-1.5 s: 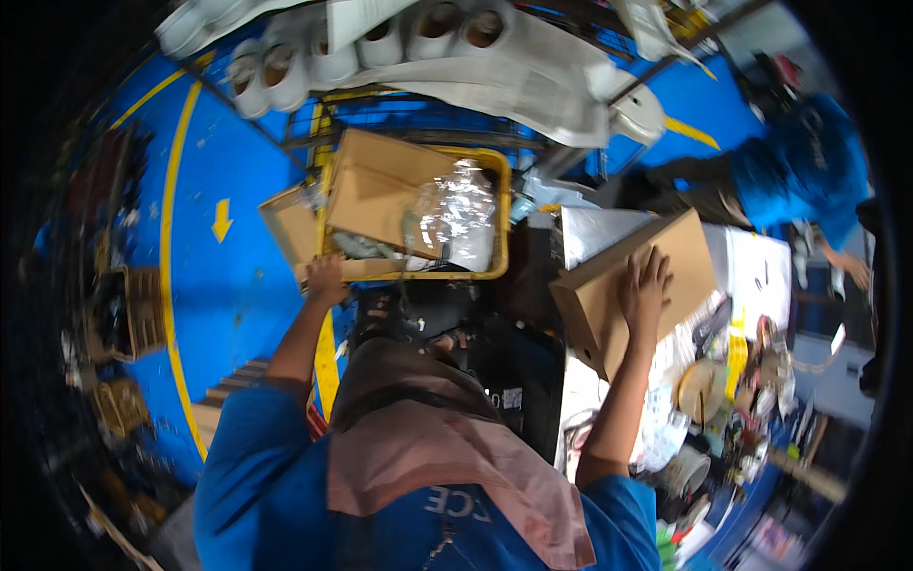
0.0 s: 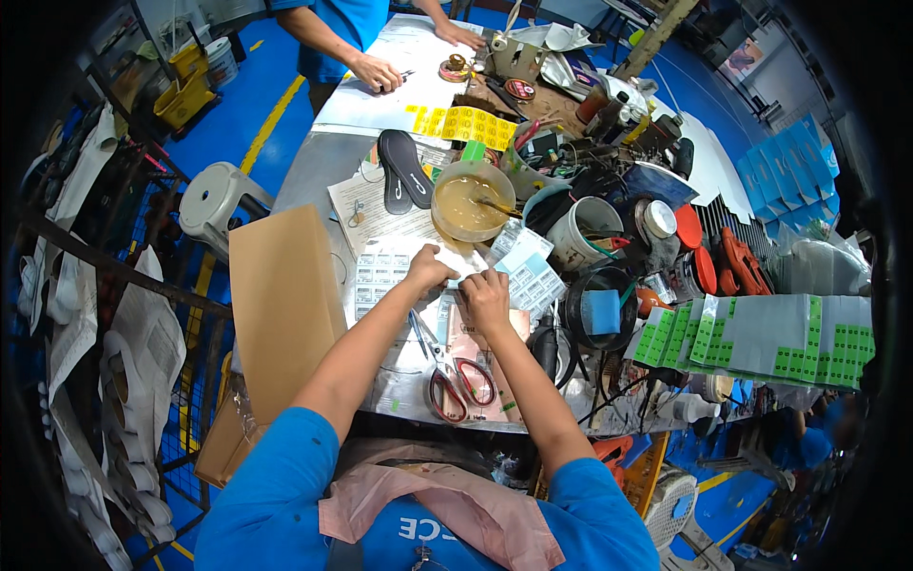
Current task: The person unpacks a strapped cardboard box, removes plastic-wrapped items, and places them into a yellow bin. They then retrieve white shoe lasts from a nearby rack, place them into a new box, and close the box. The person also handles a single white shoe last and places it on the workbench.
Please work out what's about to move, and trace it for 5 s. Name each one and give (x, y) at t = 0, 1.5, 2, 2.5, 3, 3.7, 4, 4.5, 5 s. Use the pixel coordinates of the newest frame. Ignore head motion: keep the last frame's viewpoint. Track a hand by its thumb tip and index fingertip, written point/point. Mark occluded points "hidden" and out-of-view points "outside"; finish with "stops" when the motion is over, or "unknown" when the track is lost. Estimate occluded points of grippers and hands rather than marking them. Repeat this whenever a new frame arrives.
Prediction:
open brown cardboard shoebox: (258, 533) (258, 533) (258, 533) (258, 533) (258, 533) (279, 516) (283, 521) (252, 543) (259, 380)
small white label sticker: (455, 283) (292, 415) (289, 415) (287, 411) (282, 411) (282, 411) (282, 411) hidden hidden
left hand: (457, 275)/(439, 252) (302, 477)/(296, 467) (322, 479)/(318, 471) (322, 483)/(318, 475) (314, 499)/(311, 492) (287, 505)/(289, 506) (283, 497)/(289, 500) (294, 569)/(285, 560) (174, 419)/(153, 410)
right hand: (460, 291)/(464, 286) (317, 399)/(323, 396) (317, 396)/(322, 391) (315, 392)/(321, 387) (313, 386)/(327, 382) (363, 451)/(370, 446) (378, 439)/(385, 437) (263, 519)/(242, 492) (342, 402)/(328, 373)

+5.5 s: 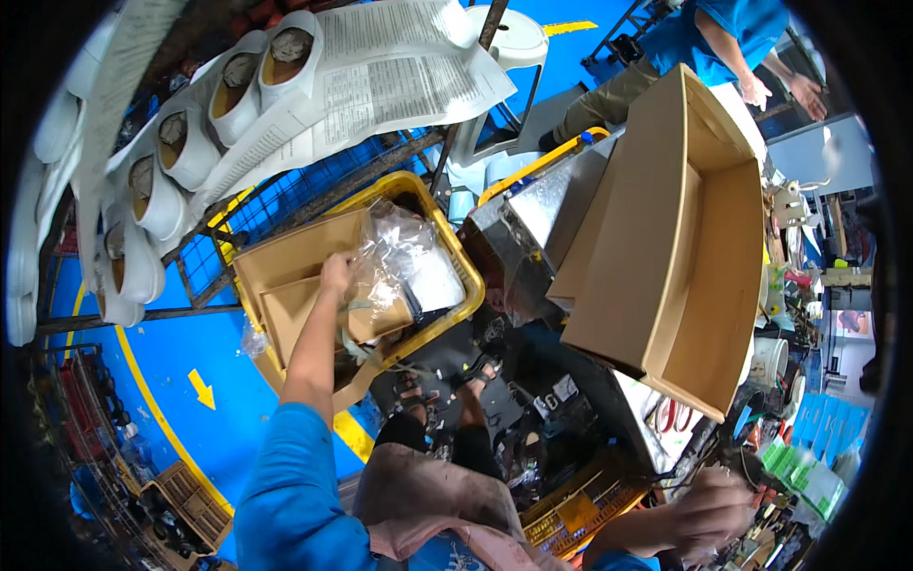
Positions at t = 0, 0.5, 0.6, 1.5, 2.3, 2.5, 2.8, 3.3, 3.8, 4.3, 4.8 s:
clear plastic sheet: (388, 257) (330, 372) (493, 298) (613, 174) (648, 222) (642, 239) (593, 200) stops
white slip-on shoe: (290, 60) (290, 60) (290, 60) (290, 60) (290, 60) (290, 60) (290, 60) (340, 51) outside hidden hidden
white slip-on shoe: (237, 89) (237, 89) (237, 89) (237, 89) (237, 89) (237, 89) (237, 89) (294, 98) (713, 57) (781, 259) (682, 217)
left hand: (363, 266)/(357, 265) (339, 356)/(348, 312) (417, 228)/(403, 202) (626, 269)/(643, 252) (653, 285)/(657, 200) (664, 297)/(649, 205) (454, 257)/(416, 197) (280, 243)/(262, 184) (403, 2)/(573, 10) (574, 168)/(549, 210) (562, 200)/(567, 192)
right hand: (754, 476)/(754, 488) (331, 421)/(342, 352) (637, 316)/(653, 292) (670, 220)/(650, 187) (695, 140)/(682, 95) (697, 120)/(688, 88) (323, 100)/(333, 95) (302, 122)/(332, 82) (830, 222)/(772, 113) (764, 259)/(748, 235) (702, 228)/(687, 228)

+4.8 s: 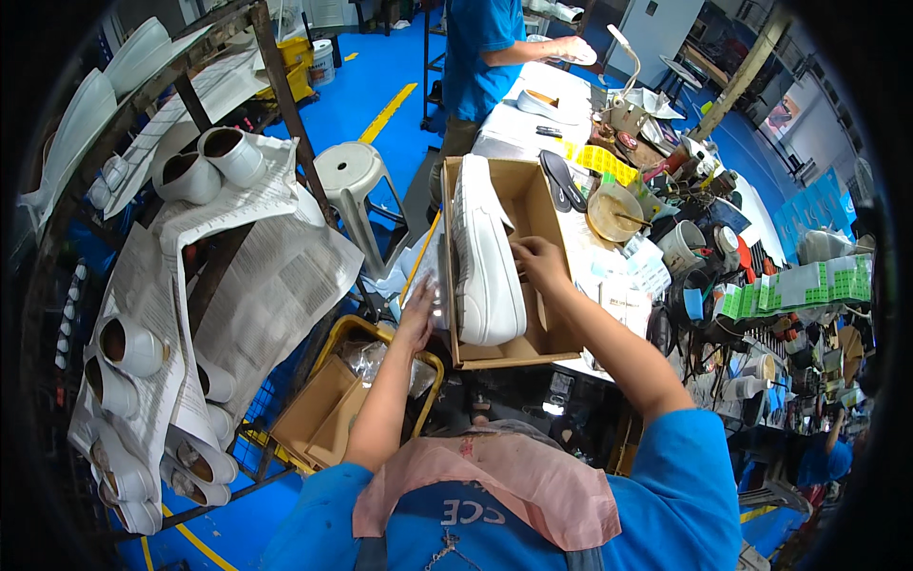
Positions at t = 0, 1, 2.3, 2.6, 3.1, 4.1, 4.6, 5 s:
brown cardboard shoebox lid: hidden hidden (330, 533) (372, 346) (520, 257) (502, 266) stops
clear plastic sheet: (444, 271) (507, 254) (477, 282) (477, 282) hidden hidden hidden hidden
white slip-on shoe: (485, 253) (567, 156) (530, 266) (530, 266) hidden hidden hidden hidden
left hand: (430, 285)/(435, 274) (591, 230)/(532, 208) (312, 510)/(300, 503) (318, 461)/(336, 438) (474, 320)/(459, 299) (454, 171)/(450, 179) (455, 179)/(441, 176) (485, 251)/(455, 226)
right hand: (511, 241)/(508, 244) (582, 92)/(577, 129) (484, 456)/(492, 443) (455, 471)/(439, 413) (568, 298)/(564, 304) (534, 170)/(542, 192) (532, 182)/(534, 193) (536, 250)/(543, 228)

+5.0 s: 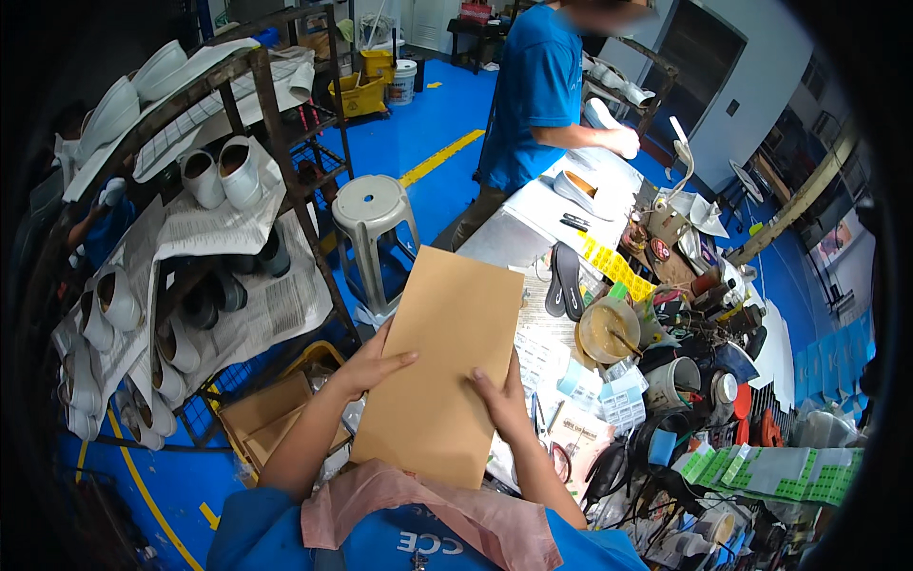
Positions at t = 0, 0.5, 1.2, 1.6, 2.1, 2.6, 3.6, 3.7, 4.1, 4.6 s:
open brown cardboard shoebox: (439, 378) (434, 413) (446, 454) stops
brown cardboard shoebox lid: (441, 364) (442, 333) (457, 317) stops
open brown cardboard shoebox: hidden (262, 497) (262, 497) (282, 489) (282, 484) (253, 525) (274, 443) (278, 438) (263, 436) (321, 338)
open brown cardboard shoebox: hidden hidden hidden (282, 497) (277, 492) (263, 524) (310, 461) (311, 459) (323, 463) (342, 478)
left hand: (424, 343)/(413, 306) (347, 302)/(353, 292) (304, 533)/(305, 535) (328, 507)/(327, 507) (331, 507)/(327, 506) (290, 522)/(288, 521) (317, 465)/(318, 466) (321, 458)/(315, 456) (271, 454)/(271, 452) (374, 529)/(336, 528)
right hand: (480, 357)/(506, 333) (410, 356)/(428, 301) (281, 509)/(270, 492) (314, 516)/(294, 504) (316, 518)/(297, 504) (304, 521)/(284, 500) (335, 444)/(353, 433) (332, 446)/(355, 431) (354, 443)/(374, 432) (481, 467)/(479, 471)

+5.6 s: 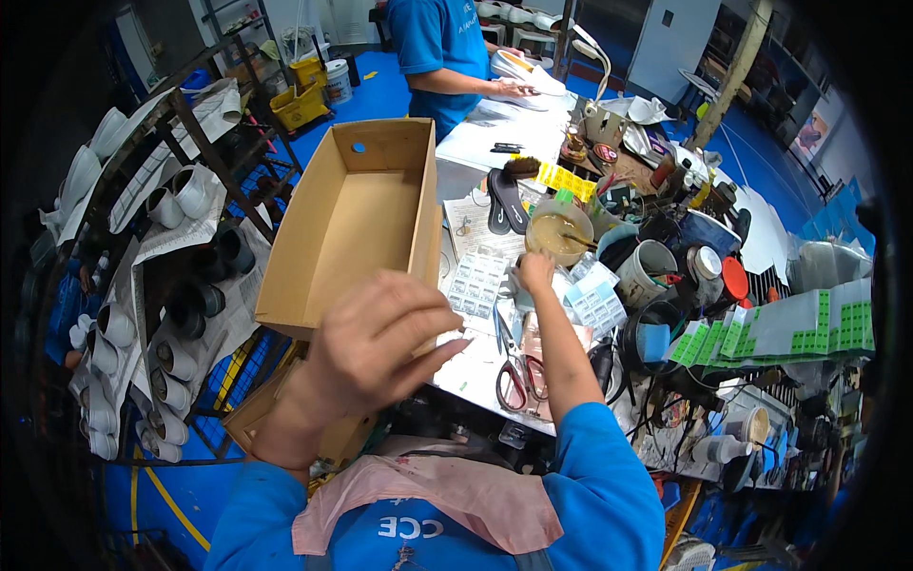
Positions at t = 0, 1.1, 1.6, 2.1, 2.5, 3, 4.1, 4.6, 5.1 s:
clear plastic sheet: hidden (542, 236) (463, 239) (626, 292) (475, 263) (323, 195) (382, 237) (380, 237) (348, 238)
bundle of clear plastic sheets: hidden (561, 218) (553, 288) (637, 300) (611, 307) hidden hidden hidden hidden
left hand: (453, 343)/(447, 324) (578, 242)/(580, 253) (434, 148)/(410, 138) (530, 290)/(519, 299) (433, 202)/(442, 202) (239, 167)/(241, 170) (322, 259)/(304, 232) (315, 248)/(267, 211) (184, 399)/(166, 391)
right hand: (516, 271)/(520, 265) (591, 239)/(592, 232) (578, 286)/(577, 292) (685, 276)/(662, 263) (621, 297)/(619, 296) (423, 216)/(428, 160) (372, 149)/(345, 138) (342, 125)/(315, 129) (119, 309)/(124, 291)

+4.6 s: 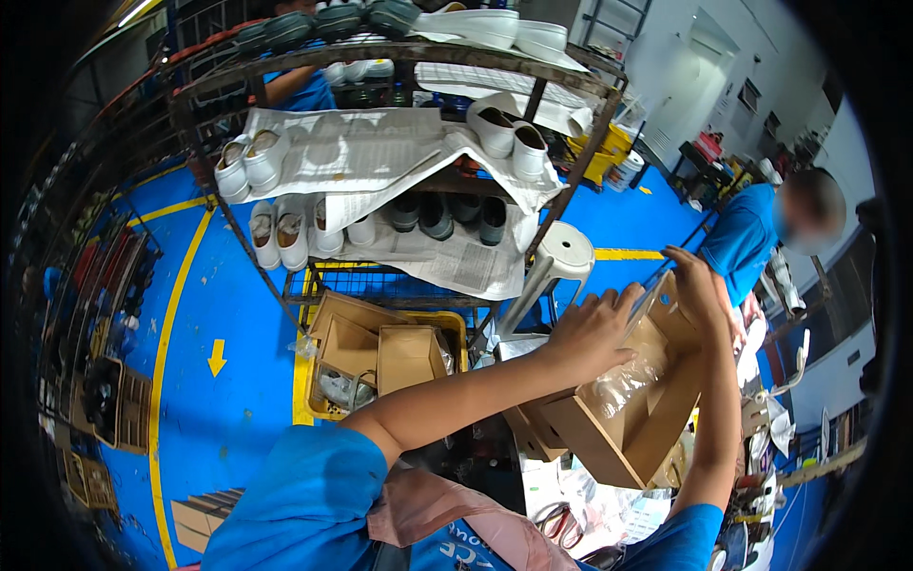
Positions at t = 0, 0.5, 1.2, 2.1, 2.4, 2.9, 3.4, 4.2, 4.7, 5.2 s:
clear plastic sheet: (628, 364) (610, 340) (610, 340) (610, 340) (610, 340) (610, 340) (610, 340) (635, 260) (640, 358) (613, 361)
pair of white shoes: (250, 164) (250, 164) (251, 146) (313, 145) stops
white strap shoe: (265, 234) (265, 234) (265, 234) (273, 246) (279, 256) (430, 259) (682, 342) (707, 346) (758, 401) (641, 410)
white strap shoe: (292, 231) (292, 231) hidden (315, 249) (320, 246) (505, 202) (563, 286) (609, 364) stops
left hand: (623, 343)/(627, 286) (379, 277)/(366, 248) (280, 219)/(278, 192) (304, 292)/(294, 274) (268, 301)/(265, 295) (374, 252)/(386, 246) (590, 326)/(588, 321) (601, 349)/(660, 269) (590, 458)/(623, 389) (535, 346)/(561, 310)
right hand: (678, 271)/(664, 251) (444, 165)/(466, 164) (248, 128)/(284, 130) (294, 247)/(300, 245) (298, 249)/(301, 251) (545, 304)/(562, 315) (687, 348)/(670, 337) (719, 357)/(713, 345) (789, 342)/(770, 354) (644, 368)/(645, 361)

